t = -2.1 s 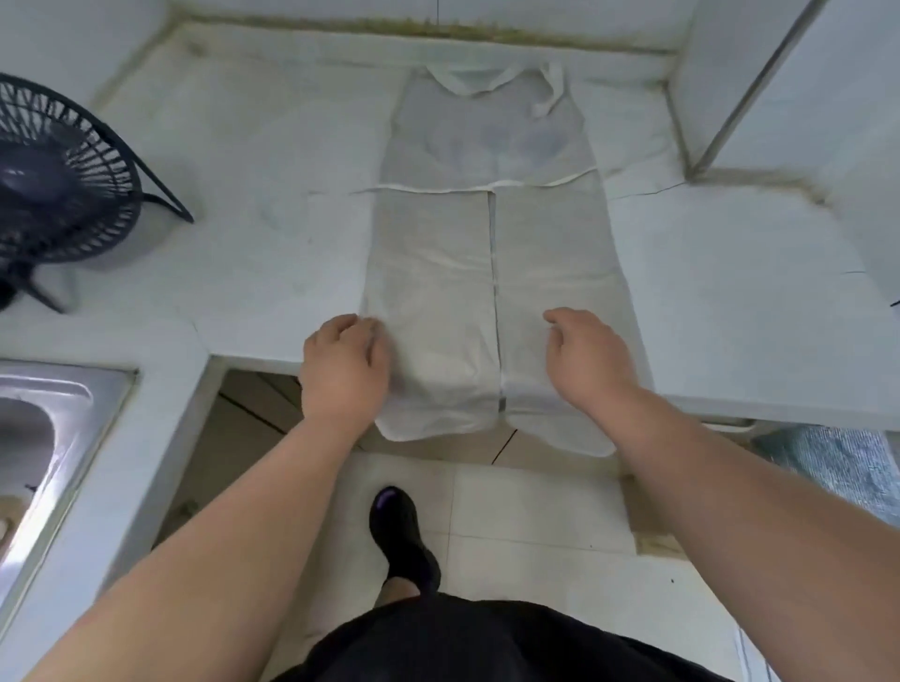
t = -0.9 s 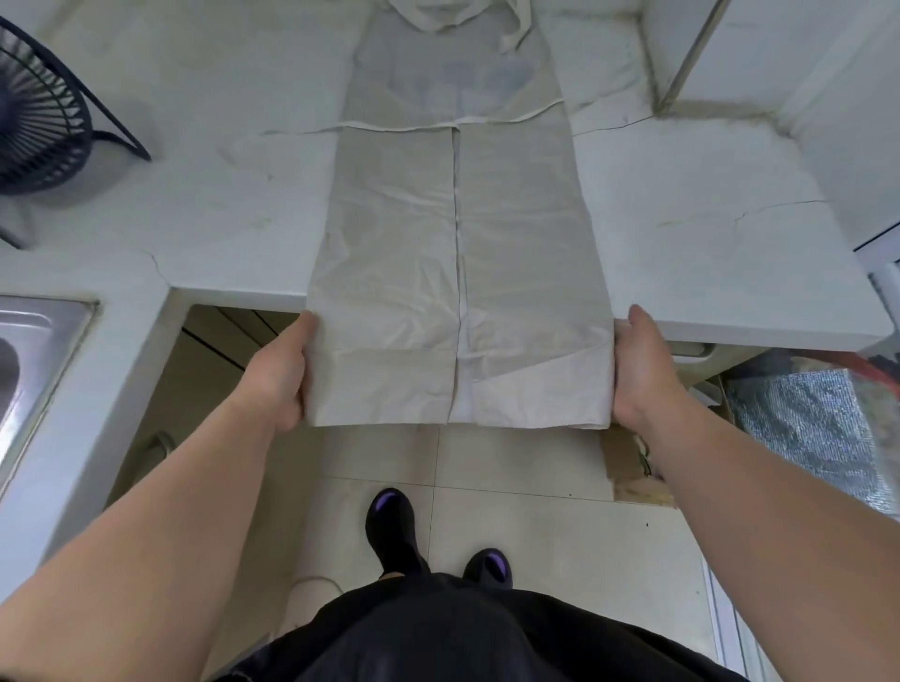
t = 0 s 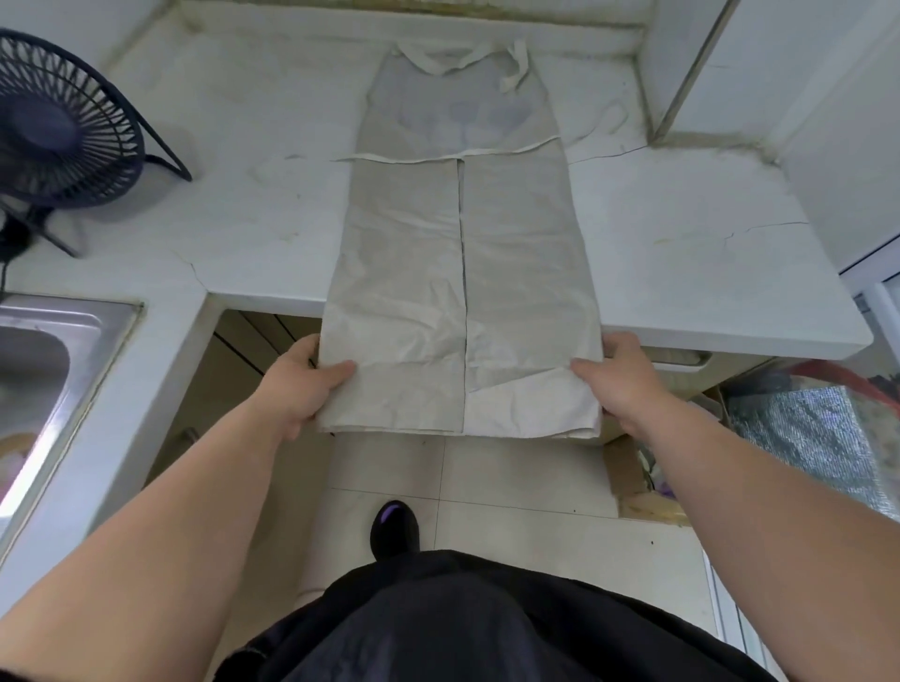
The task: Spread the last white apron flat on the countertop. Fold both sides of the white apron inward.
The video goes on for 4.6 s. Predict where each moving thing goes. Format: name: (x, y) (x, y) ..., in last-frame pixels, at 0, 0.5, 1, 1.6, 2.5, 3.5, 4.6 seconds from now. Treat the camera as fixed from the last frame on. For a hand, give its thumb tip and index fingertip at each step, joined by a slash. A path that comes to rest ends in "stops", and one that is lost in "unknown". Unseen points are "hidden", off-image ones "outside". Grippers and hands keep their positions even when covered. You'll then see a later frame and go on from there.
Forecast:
white apron with utensil print: (463, 232) (458, 234) (459, 217) (455, 206) (450, 182) (450, 180) (455, 157)
left hand: (357, 362)/(339, 341) (319, 365)/(344, 348) (324, 320)/(334, 329) (300, 322)/(313, 308) (318, 248)/(315, 271) (382, 287)/(369, 243) (376, 220)/(366, 235)
right hand: (568, 361)/(581, 340) (585, 372)/(552, 355) (582, 326)/(585, 348) (593, 320)/(578, 301) (572, 270)/(593, 292) (502, 282)/(540, 256) (508, 256)/(510, 264)

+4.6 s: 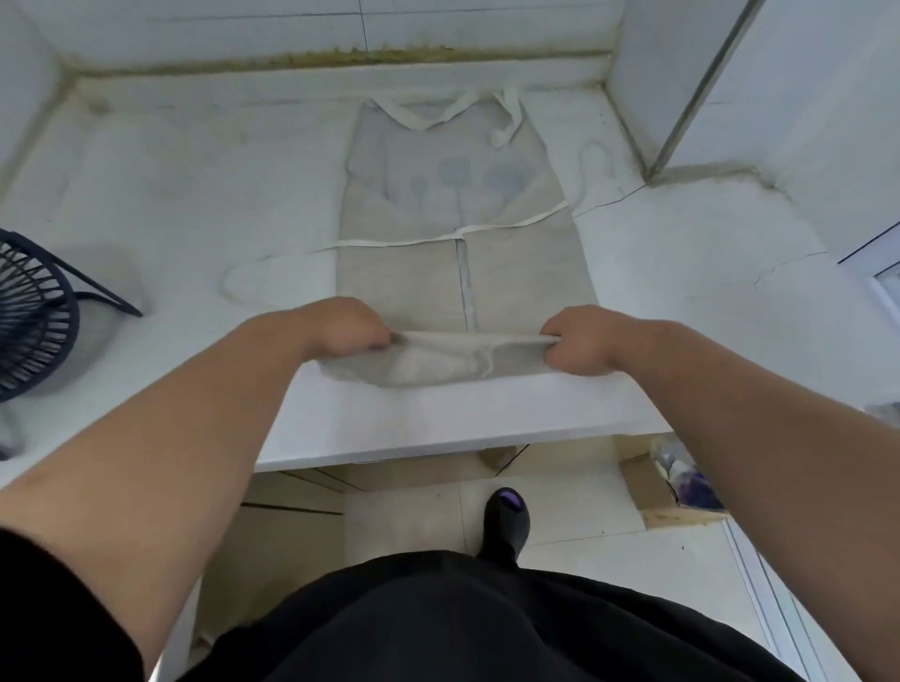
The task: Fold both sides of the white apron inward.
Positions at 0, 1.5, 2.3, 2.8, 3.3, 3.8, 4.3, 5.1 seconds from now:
white apron with utensil print: (464, 250) (459, 231) (456, 205) (458, 206) (454, 204) (452, 209) (452, 203) (451, 182)
left hand: (388, 339)/(376, 355) (471, 365)/(446, 303) (483, 302)/(472, 264) (407, 290)/(376, 261) (401, 272)/(395, 227) (358, 270)/(337, 248) (445, 317)/(420, 266) (397, 234)/(421, 199)
right hand: (545, 353)/(549, 361) (483, 345)/(499, 298) (481, 293)/(477, 257) (528, 268)/(557, 238) (522, 257)/(510, 212) (561, 246)/(588, 220) (484, 297)/(493, 251) (528, 224)/(520, 198)

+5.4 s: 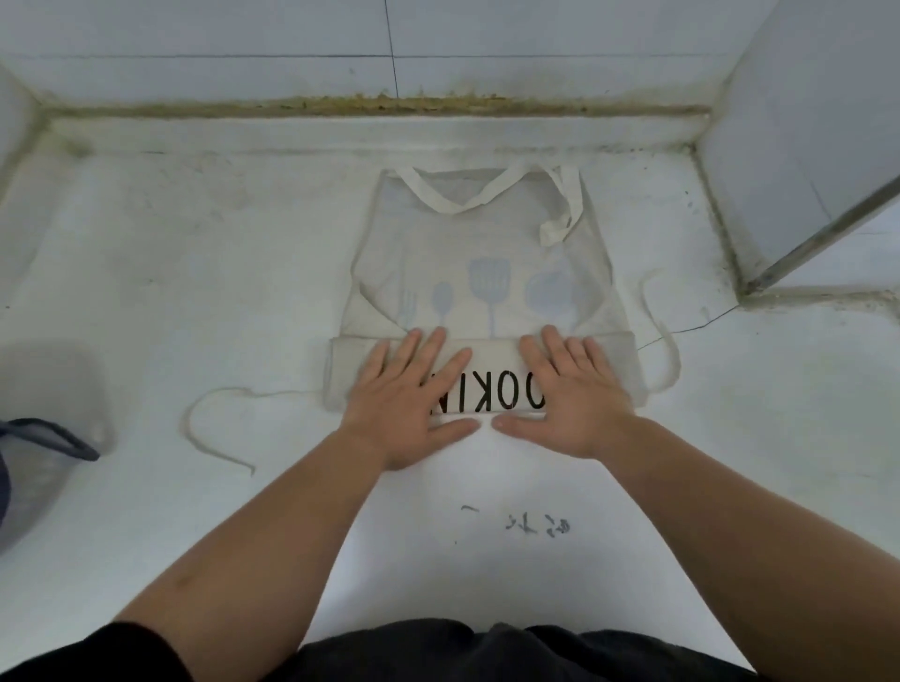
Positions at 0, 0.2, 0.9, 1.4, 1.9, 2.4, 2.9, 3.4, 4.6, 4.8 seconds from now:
white apron with utensil print: (485, 298) (485, 298) (481, 290) (481, 303) (490, 334) (493, 330) (489, 330) (487, 333) (478, 328) (474, 333)
left hand: (475, 419)/(464, 342) (466, 433)/(450, 336) (448, 329)/(465, 283) (476, 400)/(465, 316) (452, 341)/(444, 353) (456, 336)/(456, 280) (407, 225)/(405, 211) (483, 376)/(457, 311) (460, 337)/(451, 287) (413, 334)/(392, 288)
right hand: (494, 412)/(522, 330) (504, 402)/(526, 333) (530, 322)/(525, 282) (496, 389)/(520, 312) (506, 336)/(547, 357) (540, 313)/(545, 280) (552, 234)/(544, 198) (508, 384)/(517, 326) (509, 328)/(523, 288) (508, 334)/(530, 290)

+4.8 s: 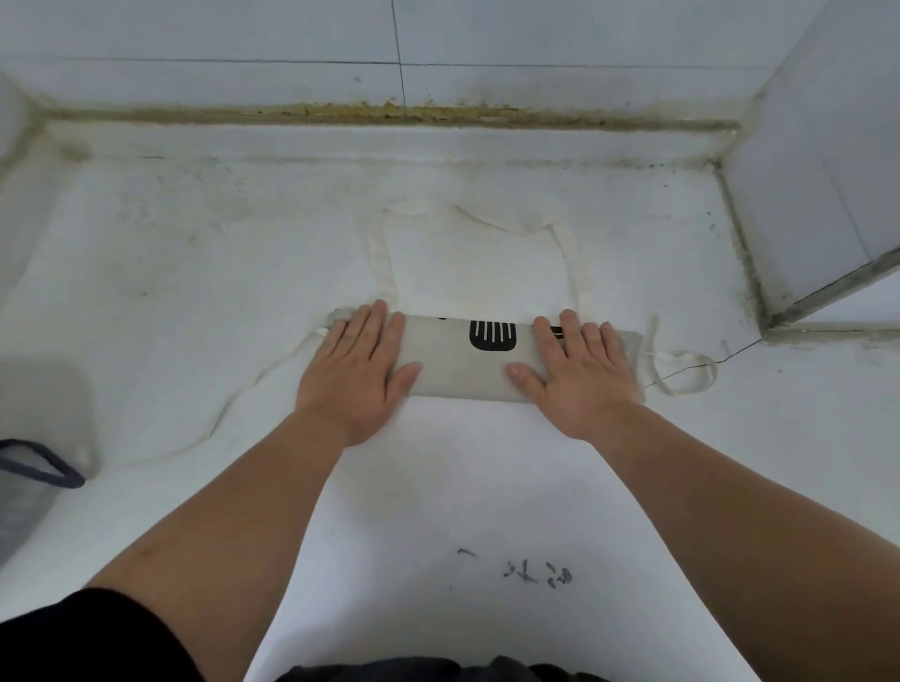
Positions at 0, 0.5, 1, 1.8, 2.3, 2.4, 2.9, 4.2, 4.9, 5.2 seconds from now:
white apron with utensil print: (478, 359) (482, 355) (505, 358) (520, 360) (491, 359) (478, 358) (491, 359) (480, 361) (479, 363) (470, 366)
left hand: (413, 362)/(394, 308) (371, 342)/(307, 372) (423, 350)/(427, 339) (450, 357)/(439, 370) (460, 373)/(458, 331) (457, 372)/(459, 329) (480, 397)/(451, 333) (481, 391)/(466, 366) (464, 353)/(456, 362) (456, 314)/(460, 334)
right hand: (514, 361)/(539, 313) (514, 360)/(535, 317) (512, 360)/(531, 317) (592, 353)/(682, 368) (551, 350)/(532, 335) (519, 361)/(500, 358) (560, 346)/(577, 316) (503, 385)/(496, 334) (488, 337)/(468, 334) (466, 352)/(457, 348)

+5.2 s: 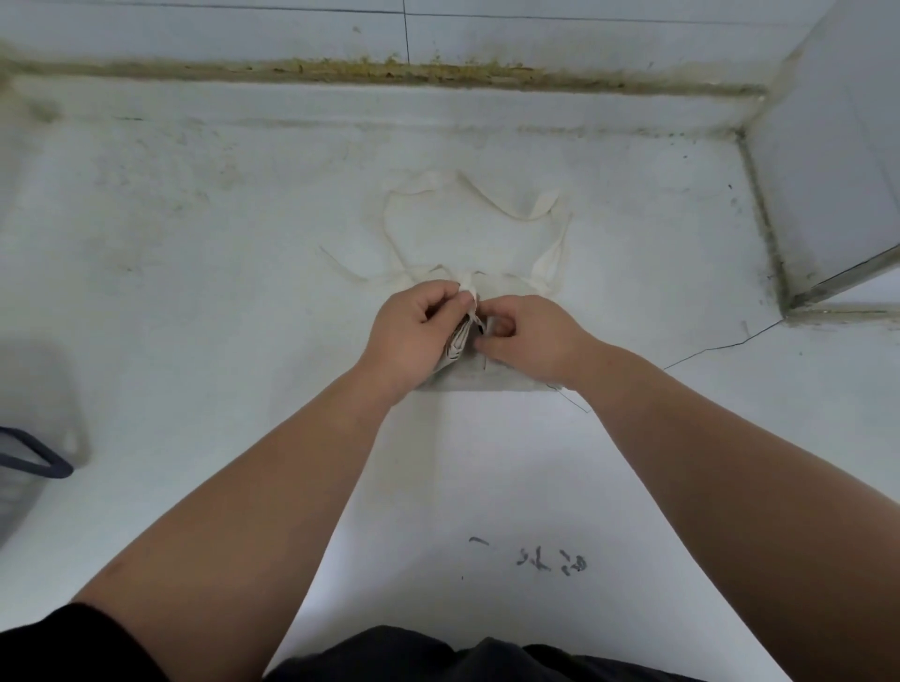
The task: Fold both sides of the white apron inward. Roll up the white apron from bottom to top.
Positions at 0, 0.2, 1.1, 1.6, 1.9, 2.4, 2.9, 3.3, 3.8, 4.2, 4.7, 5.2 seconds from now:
white apron with utensil print: (481, 349) (483, 350) (480, 357) (475, 361) (474, 360) (467, 360) (467, 363) (481, 370) (480, 370) (479, 364) (484, 362) (487, 362)
left hand: (467, 293)/(471, 314) (483, 317)/(480, 291) (495, 313)/(504, 326) (472, 307)/(486, 334) (453, 293)/(461, 319) (470, 319)/(485, 317) (475, 336)/(488, 307) (482, 341)/(495, 337) (506, 336)/(489, 333) (487, 325)/(468, 362) (487, 325)/(481, 362) (490, 326)/(475, 367)
right hand: (476, 334)/(466, 330) (484, 307)/(489, 328) (475, 331)/(486, 341) (470, 318)/(462, 322) (477, 323)/(492, 337) (456, 331)/(490, 331) (492, 314)/(465, 294) (497, 340)/(492, 329) (500, 323)/(492, 324) (506, 303)/(501, 308) (524, 315)/(518, 297) (647, 271)/(714, 256)

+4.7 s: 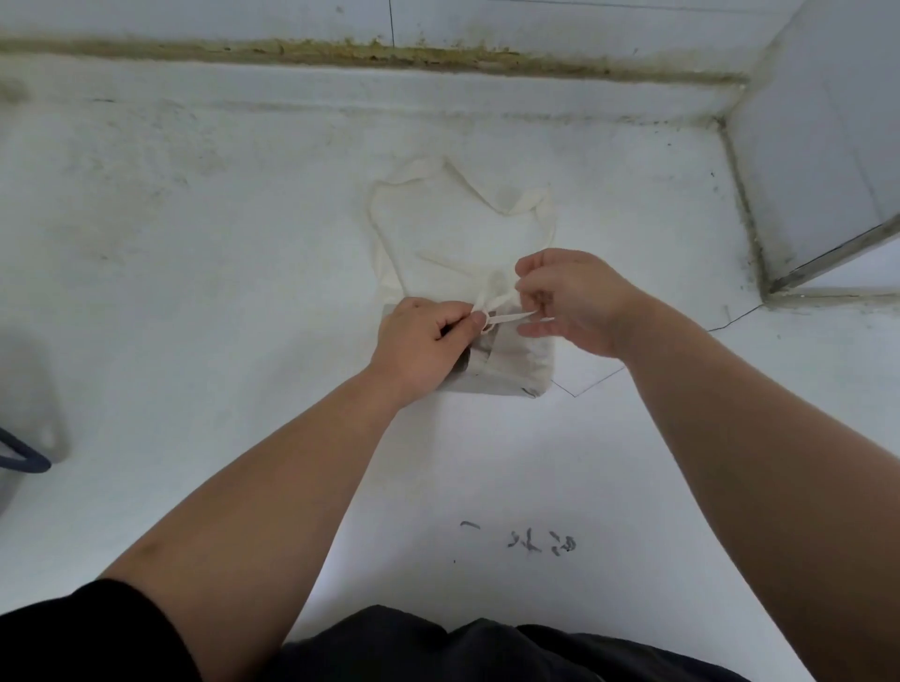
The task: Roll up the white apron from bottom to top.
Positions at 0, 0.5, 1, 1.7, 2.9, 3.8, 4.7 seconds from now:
white apron with utensil print: (474, 347) (477, 348) (471, 348) (470, 355) (465, 370) (453, 370) (449, 370)
left hand: (476, 311)/(471, 347) (479, 312)/(465, 353) (474, 307)/(440, 349) (379, 326)/(388, 350) (338, 348)/(355, 360) (357, 385)/(368, 373) (420, 365)/(372, 331)
right hand: (513, 300)/(507, 282) (633, 256)/(698, 241) (499, 294)/(504, 324) (537, 317)/(543, 357) (560, 328)/(568, 363) (521, 380)/(517, 359) (502, 368)/(494, 364)

